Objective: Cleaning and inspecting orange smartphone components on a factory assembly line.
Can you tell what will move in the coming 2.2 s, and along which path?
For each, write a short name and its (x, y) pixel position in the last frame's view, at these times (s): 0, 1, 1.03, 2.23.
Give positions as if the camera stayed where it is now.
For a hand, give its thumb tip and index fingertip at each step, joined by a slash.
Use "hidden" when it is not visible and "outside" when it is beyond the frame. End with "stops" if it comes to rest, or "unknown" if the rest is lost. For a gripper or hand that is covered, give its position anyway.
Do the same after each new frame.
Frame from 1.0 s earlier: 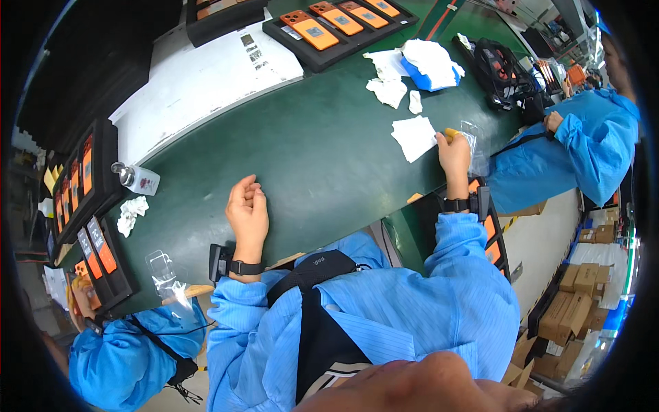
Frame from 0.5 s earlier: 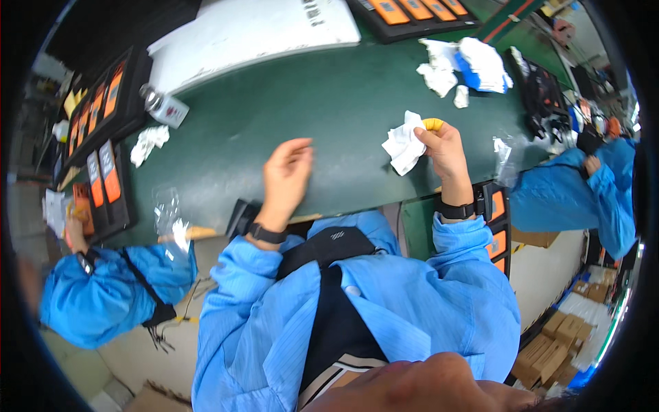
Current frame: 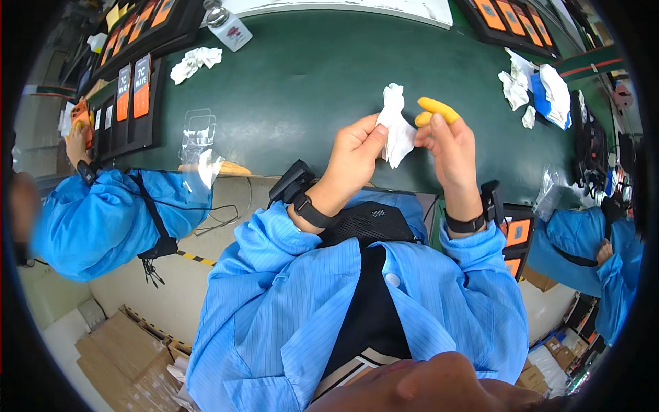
white cleaning cloth: (394, 127) (399, 130) (399, 130) (397, 145)
left hand: (386, 127)/(399, 121) (354, 117)/(382, 114) (353, 117)/(381, 115) (368, 117)/(397, 123)
right hand: (425, 119)/(417, 107) (443, 132)/(426, 121) (445, 131)/(427, 120) (433, 138)/(431, 128)

